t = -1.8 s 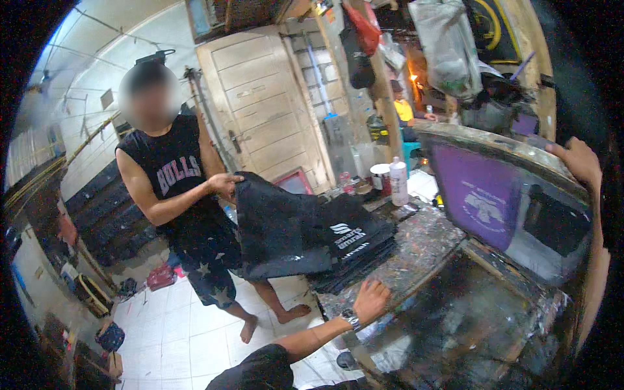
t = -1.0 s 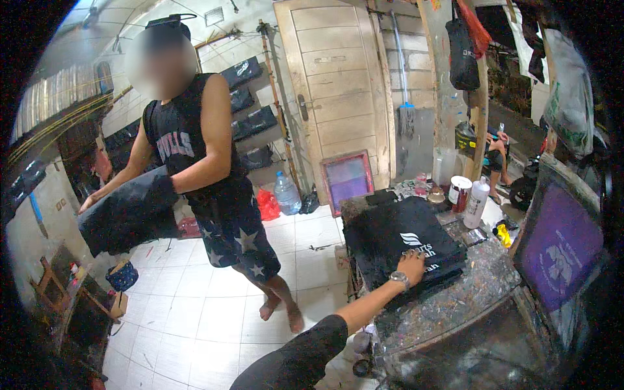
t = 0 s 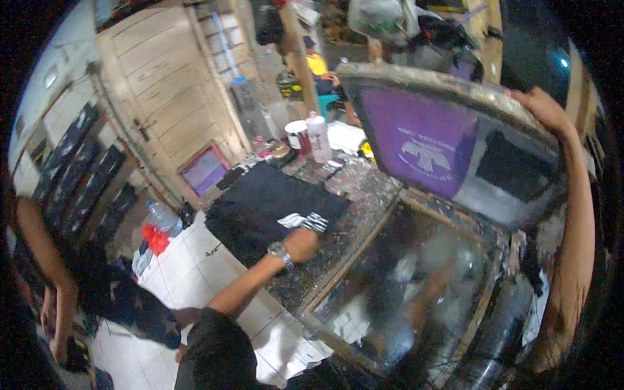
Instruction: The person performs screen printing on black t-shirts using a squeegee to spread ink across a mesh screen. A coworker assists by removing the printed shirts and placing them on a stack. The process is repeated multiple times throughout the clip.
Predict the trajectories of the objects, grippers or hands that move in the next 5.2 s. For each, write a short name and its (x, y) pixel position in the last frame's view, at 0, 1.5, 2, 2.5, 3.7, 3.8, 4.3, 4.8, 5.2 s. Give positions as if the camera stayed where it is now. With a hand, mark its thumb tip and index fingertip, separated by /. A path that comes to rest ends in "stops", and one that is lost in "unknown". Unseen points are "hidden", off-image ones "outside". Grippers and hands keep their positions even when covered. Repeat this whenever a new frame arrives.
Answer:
wooden screen printing frame with purple mesh: (458, 148) (460, 158) (461, 162) (459, 166) (399, 271) (400, 273) (400, 268) (400, 270) (394, 266)
wooden squeegee: hidden hidden hidden hidden (389, 343) (391, 344) (411, 318) (401, 338) (420, 300)
black fabric piece with white logo: (276, 214) (396, 293) (392, 295) (393, 294) hidden hidden hidden hidden hidden
translucent plastic alignment sheet: hidden (428, 309) (489, 330) stops
left hand: (317, 240)/(319, 235) (370, 331)/(378, 304) (358, 341)/(367, 317) (359, 332)/(364, 308) (330, 318)/(322, 319) (328, 325)/(321, 321) (339, 321)/(341, 305) stops
right hand: (510, 93)/(521, 104) (482, 92)/(478, 87) (480, 97)/(479, 94) (478, 99)/(481, 102) (368, 352)/(388, 338) (370, 352)/(391, 338) (396, 325)/(413, 313) (394, 343)/(401, 333) (409, 305)/(423, 291)

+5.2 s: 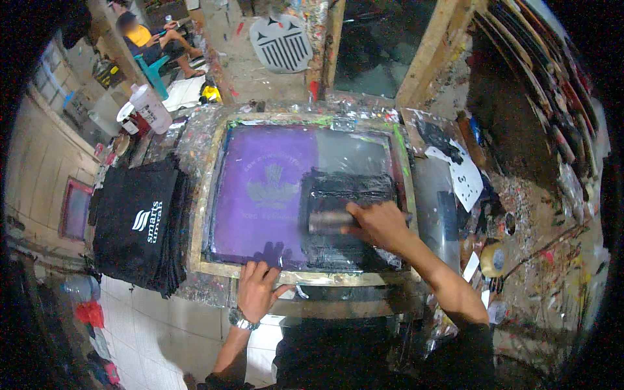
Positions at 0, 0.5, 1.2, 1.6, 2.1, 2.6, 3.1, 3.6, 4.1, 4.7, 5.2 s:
wooden screen printing frame with purple mesh: (307, 197) (312, 198) (309, 198) (307, 199) (318, 192) (369, 136) (364, 54) (332, 52) (309, 51) (335, 41) (344, 51)
wooden squeegee: (356, 220) (349, 203) (361, 264) (364, 207) (360, 258) (414, 90) outside hidden hidden hidden (408, 1)
black fabric piece with white logo: hidden hidden hidden hidden hidden (378, 226) (313, 213) (21, 241) stops
black fabric piece with white logo: (139, 224) (139, 224) (139, 224) (139, 224) (139, 224) (139, 224) (139, 224) hidden hidden (143, 204) (219, 209)
left hand: (289, 288)/(276, 274) (289, 292)/(277, 275) (291, 295)/(279, 280) (288, 295)/(275, 281) (288, 285)/(271, 270) (263, 191)/(241, 179) (184, 182)/(178, 181) (221, 216)/(214, 211) (291, 231)/(284, 225) (186, 197)/(179, 199) (268, 221)/(266, 207)
right hand: (347, 231)/(354, 210) (337, 218)/(346, 196) (347, 260)/(367, 244) (345, 217)/(361, 200) (341, 267)/(368, 250) (385, 99)/(435, 98) outside outside outside outside/(437, 1) outside/(411, 15)

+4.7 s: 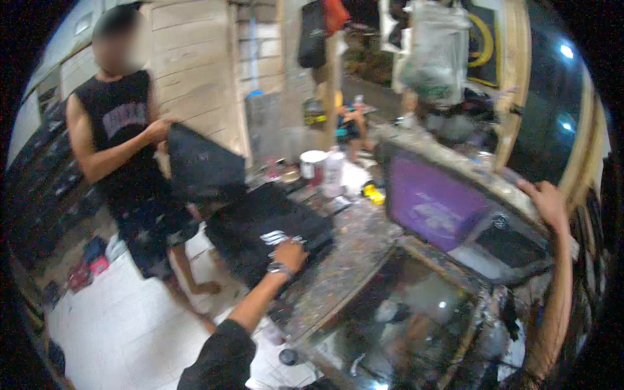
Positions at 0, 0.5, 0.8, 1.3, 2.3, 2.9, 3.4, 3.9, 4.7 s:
wooden screen printing frame with purple mesh: (468, 214) (471, 228) (474, 224) (485, 235) (472, 224) (473, 229) (474, 234) (473, 258) (398, 318)
wooden squeegee: hidden (517, 202) (520, 190) (521, 194) hidden hidden hidden (502, 238) (386, 381)
black fabric piece with white logo: (268, 232) (328, 283) (359, 320) (391, 339) (388, 331) (379, 333) (382, 335) (425, 339) hidden
translucent plastic alignment sheet: (468, 379) (468, 379) (468, 379) (468, 379) (428, 350) (476, 363) stops
left hand: (306, 256)/(299, 252) (353, 311)/(357, 303) (391, 373)/(407, 355) outside/(445, 384) (352, 368)/(366, 344) (338, 367)/(353, 345) (339, 366)/(350, 344) (417, 320)/(418, 304) (320, 346)/(312, 345)
right hand: (522, 184)/(537, 198) (500, 194)/(516, 211) (504, 185)/(522, 202) (510, 189)/(523, 201) (508, 174)/(508, 169) unknown

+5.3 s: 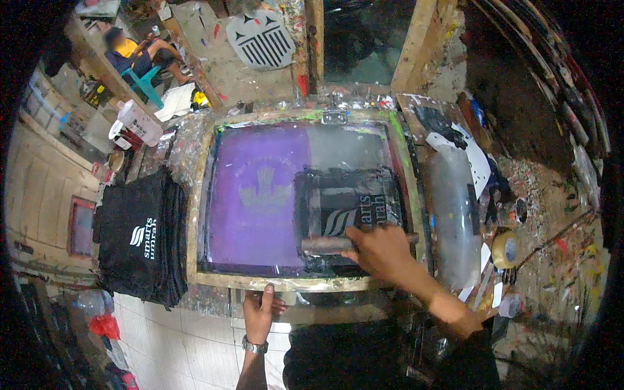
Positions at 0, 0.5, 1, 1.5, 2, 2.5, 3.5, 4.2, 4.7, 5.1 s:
wooden screen printing frame with purple mesh: (302, 198) (302, 199) (302, 199) (303, 201) (301, 204) (301, 196) (324, 173) (304, 37) (302, 29) (304, 35)
wooden squeegee: (357, 243) (362, 265) (354, 239) (353, 244) (356, 212) (350, 167) (378, 162) outside outside outside
black fabric piece with white logo: (345, 238) (345, 238) (345, 238) (345, 238) (345, 238) (345, 238) (345, 238) (201, 233) (131, 252) (131, 252)
left hand: (268, 286)/(268, 291) (273, 287)/(279, 299) (273, 285)/(274, 290) (270, 292)/(268, 292) (269, 292)/(267, 297) (290, 300)/(269, 282) (238, 234)/(195, 212) (123, 219)/(109, 218) (318, 27)/outside (282, 124)/(288, 96)
right hand: (343, 256)/(357, 238) (360, 279)/(355, 266) (342, 247)/(350, 223) (337, 257)/(344, 235) (341, 224)/(359, 203) (334, 184)/(351, 164) (341, 178)/(395, 155) outside outside outside

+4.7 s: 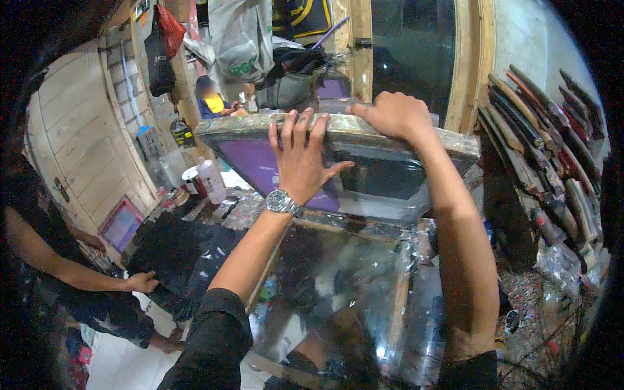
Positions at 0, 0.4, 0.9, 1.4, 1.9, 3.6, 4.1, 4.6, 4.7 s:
wooden screen printing frame with purple mesh: (336, 168) (339, 169) (335, 158) (344, 157) (341, 174) hidden (342, 185) (333, 288) (332, 288)
wooden squeegee: (371, 107) (373, 115) hidden hidden hidden hidden (385, 134) (339, 344) (336, 347)
black fabric piece with white logo: hidden hidden (173, 256) (188, 266) (318, 308) (315, 314) (315, 306) hidden hidden
translucent plastic alignment sheet: (430, 316) (430, 316) (430, 316) (430, 316) (430, 316) (430, 316) (382, 317) (447, 323) (447, 323)
left hand: (349, 166)/(325, 114) (311, 228)/(317, 211) (207, 266)/(201, 267) (242, 284)/(238, 280) (379, 350)/(386, 324) (293, 355)/(292, 339) (344, 340)/(348, 330) (251, 308)/(250, 305) (254, 314)/(252, 311)
right hand: (352, 112)/(380, 113) (351, 113)/(383, 118) (389, 99)/(413, 102) (400, 100)/(415, 99) (353, 108)/(380, 103) unknown

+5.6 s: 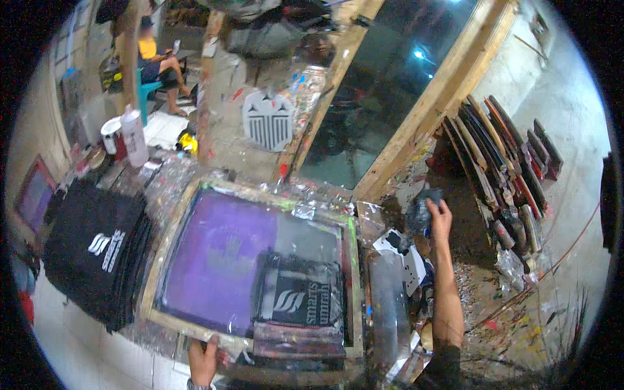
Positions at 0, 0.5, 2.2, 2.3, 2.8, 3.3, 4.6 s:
wooden screen printing frame with purple mesh: (258, 268) (243, 278) (255, 277) (263, 272) (265, 273) (268, 273) (263, 279)
wooden squeegee: (299, 341) (299, 341) (299, 341) (299, 341) (299, 341) (300, 339) (307, 329)
black plastic ink pouch: (421, 212) (330, 249) (369, 263) (384, 230) (388, 225) stops
left hand: (213, 337)/(211, 335) (227, 329)/(223, 334) (220, 335)/(217, 336) (219, 333)/(216, 337) (212, 338)/(213, 347) (215, 336)/(214, 346) (230, 355)/(221, 326)
right hand: (428, 204)/(426, 201) (326, 263)/(330, 241) (363, 268)/(367, 258) (382, 236)/(388, 226) (393, 238)/(399, 228) (303, 363)/(305, 340) (305, 337)/(314, 325)

